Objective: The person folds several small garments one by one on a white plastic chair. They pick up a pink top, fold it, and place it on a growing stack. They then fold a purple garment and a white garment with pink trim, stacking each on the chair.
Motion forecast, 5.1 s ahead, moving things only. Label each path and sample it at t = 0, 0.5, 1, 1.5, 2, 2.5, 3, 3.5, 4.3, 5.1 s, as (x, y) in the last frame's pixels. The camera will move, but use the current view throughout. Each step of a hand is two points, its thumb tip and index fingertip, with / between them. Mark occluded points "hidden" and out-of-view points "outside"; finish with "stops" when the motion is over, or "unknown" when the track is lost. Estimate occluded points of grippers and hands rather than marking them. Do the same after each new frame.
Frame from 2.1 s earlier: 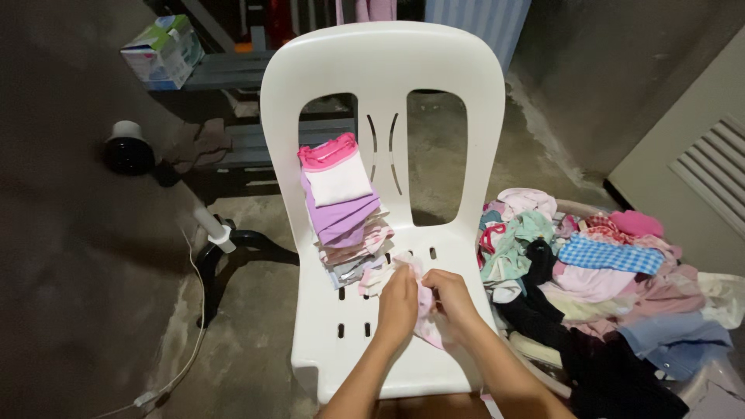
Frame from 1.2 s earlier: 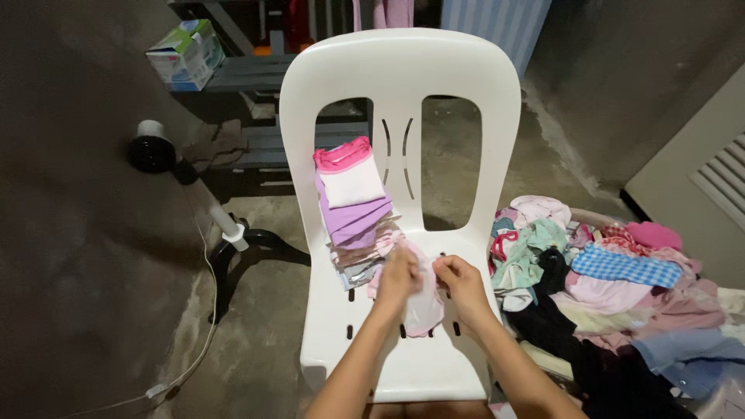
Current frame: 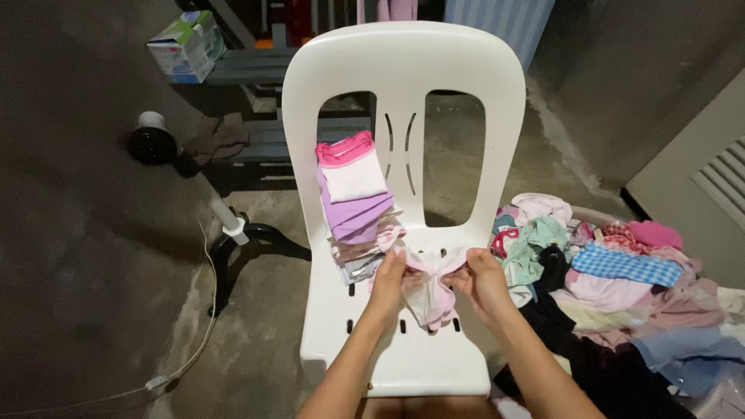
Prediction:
white garment with pink trim: (428, 291) (444, 281) (438, 294) (436, 294) (427, 303) (423, 299) (428, 300) (435, 298) (434, 268) (435, 256)
left hand: (404, 255)/(413, 264) (428, 263)/(438, 273) (431, 257)/(424, 269) (429, 265)/(428, 280) (415, 281)/(421, 290) (418, 283)/(419, 290) (389, 280)/(387, 292) (411, 290)/(399, 276) (425, 197)/(423, 188) (419, 204)/(418, 208)
right hand: (472, 250)/(462, 256) (465, 243)/(455, 249) (442, 262)/(438, 264) (439, 271)/(437, 278) (428, 285)/(425, 290) (428, 278)/(430, 278) (464, 283)/(465, 287) (454, 265)/(461, 257) (445, 210)/(441, 191) (450, 221)/(450, 202)

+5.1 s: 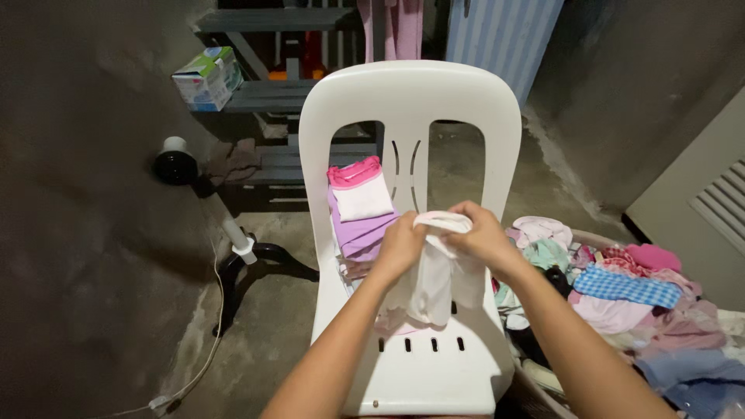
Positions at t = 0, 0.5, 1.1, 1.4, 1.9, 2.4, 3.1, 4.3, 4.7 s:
white garment with pink trim: (438, 270) (442, 274) (442, 275) (442, 280) (446, 275) (435, 271) (448, 289) (435, 292) (429, 293)
left hand: (422, 220)/(421, 225) (429, 238)/(440, 236) (433, 251)/(448, 246) (436, 244)/(438, 234) (435, 254)/(447, 244) (445, 246)/(451, 226) (386, 266)/(391, 276) (428, 262)/(438, 262) (418, 254)/(419, 246)
right hand: (451, 237)/(451, 219) (471, 226)/(465, 222) (471, 223)/(458, 227) (454, 244)/(455, 229) (466, 228)/(457, 222) (466, 225)/(466, 233) (543, 215)/(540, 206) (445, 251)/(430, 248) (434, 253)/(431, 253)

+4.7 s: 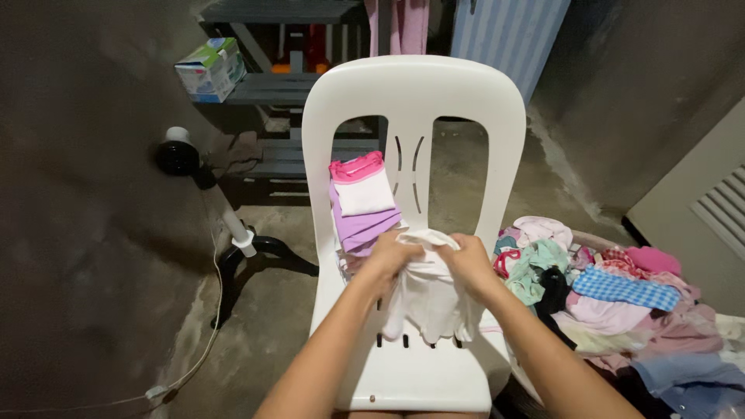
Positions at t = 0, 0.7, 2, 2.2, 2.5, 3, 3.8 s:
white garment with pink trim: (430, 289) (439, 284) (433, 277) (428, 269) (426, 254) (434, 249) (478, 250)
left hand: (420, 250)/(421, 242) (416, 258)/(409, 246) (419, 235)/(440, 237) (429, 235)/(446, 233) (410, 228)/(424, 225) (421, 241)/(394, 178) (453, 238)/(450, 194)
right hand: (436, 249)/(433, 249) (441, 243)/(428, 243) (451, 234)/(435, 237) (455, 227)/(446, 234) (484, 197)/(476, 197) (541, 193)/(540, 179) (476, 175)/(469, 178)

